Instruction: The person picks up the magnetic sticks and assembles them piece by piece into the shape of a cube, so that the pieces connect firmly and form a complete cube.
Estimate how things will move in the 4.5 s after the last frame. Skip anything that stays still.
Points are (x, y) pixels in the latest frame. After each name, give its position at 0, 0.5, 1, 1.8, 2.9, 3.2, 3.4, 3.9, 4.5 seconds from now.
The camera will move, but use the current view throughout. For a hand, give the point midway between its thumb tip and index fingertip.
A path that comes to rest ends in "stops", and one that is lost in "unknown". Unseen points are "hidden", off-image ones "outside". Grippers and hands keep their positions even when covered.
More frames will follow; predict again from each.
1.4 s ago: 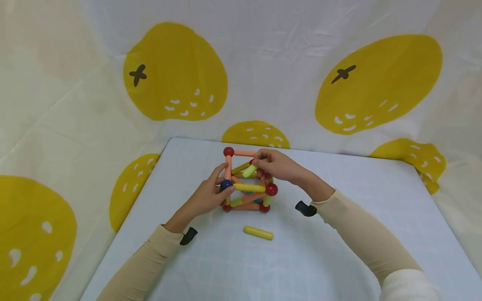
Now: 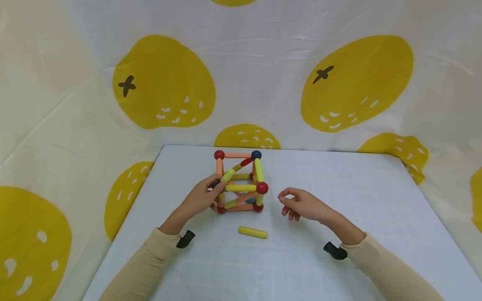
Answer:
long yellow magnetic stick: (253, 232) (253, 232) (248, 234) (244, 160) (275, 158) (301, 191) (303, 195) (288, 187) (296, 187)
right hand: (278, 202) (272, 229) (258, 232) (253, 155) (284, 158) (308, 186) (309, 191) (285, 189) (306, 179)

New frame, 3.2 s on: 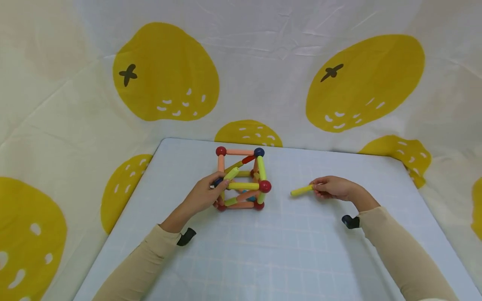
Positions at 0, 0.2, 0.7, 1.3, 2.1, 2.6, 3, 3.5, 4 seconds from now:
long yellow magnetic stick: (303, 191) (304, 195) (290, 187) (297, 187) (278, 157) (251, 158) (251, 158) (247, 159) (245, 163)
right hand: (311, 186) (312, 191) (287, 188) (308, 179) (287, 152) (258, 151) (256, 156) (251, 159) (249, 162)

